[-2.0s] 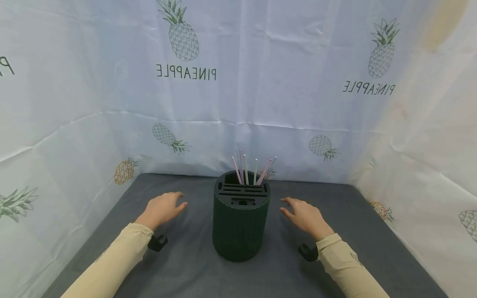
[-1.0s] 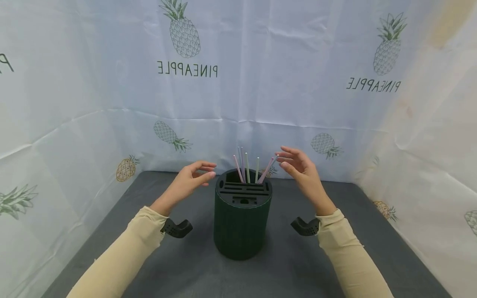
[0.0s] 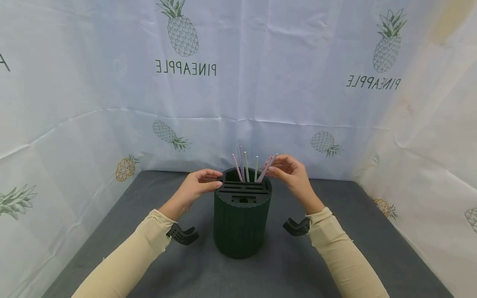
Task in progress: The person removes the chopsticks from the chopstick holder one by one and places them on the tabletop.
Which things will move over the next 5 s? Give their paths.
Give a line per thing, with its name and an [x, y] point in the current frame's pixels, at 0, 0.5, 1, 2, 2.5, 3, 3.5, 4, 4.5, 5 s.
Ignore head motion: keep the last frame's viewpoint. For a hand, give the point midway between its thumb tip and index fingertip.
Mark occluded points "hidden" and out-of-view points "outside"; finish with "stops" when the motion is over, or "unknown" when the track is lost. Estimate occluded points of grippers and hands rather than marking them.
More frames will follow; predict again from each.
purple straw-like chopstick: [265, 169] [266, 168] [269, 161] [316, 118] [294, 204] [285, 227] [281, 233] stops
right hand: [272, 167] [270, 167] [274, 153] [331, 84] [296, 170] [284, 197] [278, 206] [276, 209] [276, 207] [286, 165]

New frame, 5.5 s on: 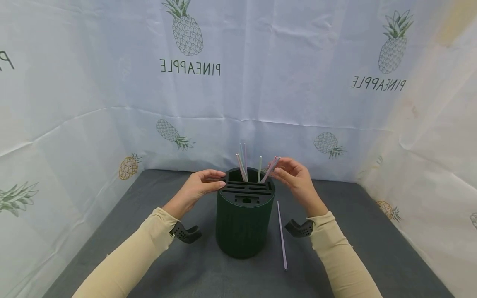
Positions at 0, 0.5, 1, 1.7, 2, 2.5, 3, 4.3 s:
light blue straw-like chopstick: [271, 169] [271, 168] [280, 149] [325, 153] [311, 202] [295, 228] [291, 232] [291, 234]
right hand: [276, 167] [272, 170] [288, 137] [344, 119] [315, 171] [292, 201] [287, 208] [287, 209]

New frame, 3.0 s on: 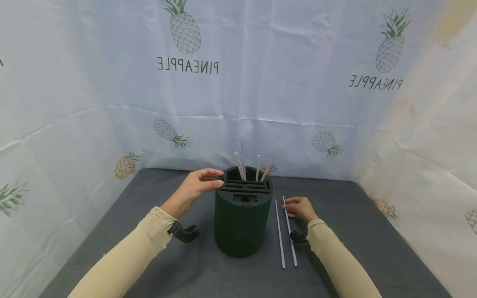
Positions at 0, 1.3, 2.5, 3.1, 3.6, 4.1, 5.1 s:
pink straw-like chopstick: [268, 168] [268, 168] [268, 168] [268, 168] [271, 155] [308, 126] [303, 222]
right hand: [285, 207] [285, 208] [270, 168] [265, 173] [272, 154] [322, 107] [301, 197]

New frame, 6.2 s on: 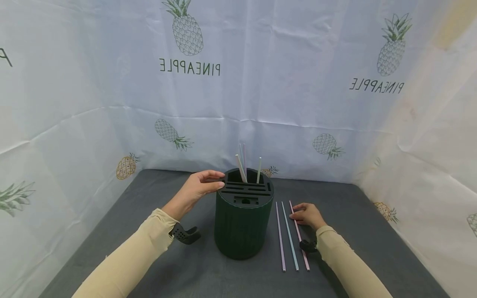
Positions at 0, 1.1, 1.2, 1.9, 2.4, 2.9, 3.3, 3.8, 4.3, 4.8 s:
pale green straw-like chopstick: [259, 170] [259, 170] [259, 170] [259, 170] [259, 170] [260, 167] [270, 147] [313, 137] [321, 196] [315, 230]
right hand: [293, 216] [299, 185] [300, 175] [267, 167] [258, 175] [258, 172] [274, 131] [329, 103] [324, 169] [310, 204]

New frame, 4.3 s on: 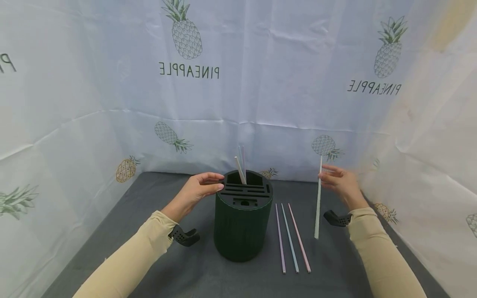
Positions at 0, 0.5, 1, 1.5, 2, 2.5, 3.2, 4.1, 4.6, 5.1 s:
pale green straw-like chopstick: [319, 197] [314, 231] [310, 237] [308, 238] stops
pale green straw-like chopstick: [241, 171] [241, 171] [241, 171] [241, 171] [241, 171] [241, 171] [241, 171] [240, 170] [246, 164] [271, 144]
right hand: [323, 170] [309, 205] [303, 214] [300, 217] [299, 218] [302, 206] [275, 152] [238, 171] [244, 160] [280, 123]

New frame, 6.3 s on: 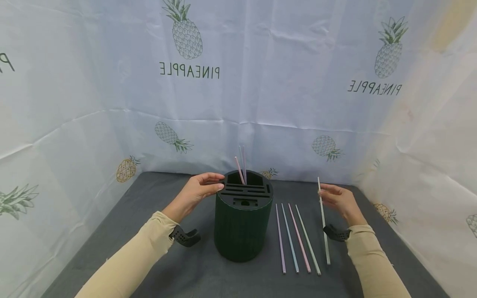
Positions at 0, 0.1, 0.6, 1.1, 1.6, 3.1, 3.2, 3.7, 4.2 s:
pale green straw-like chopstick: [323, 221] [323, 225] [320, 235] [318, 239] stops
right hand: [321, 189] [320, 195] [311, 209] [310, 216] [308, 217] [276, 155] [267, 154] [239, 170] [241, 170]

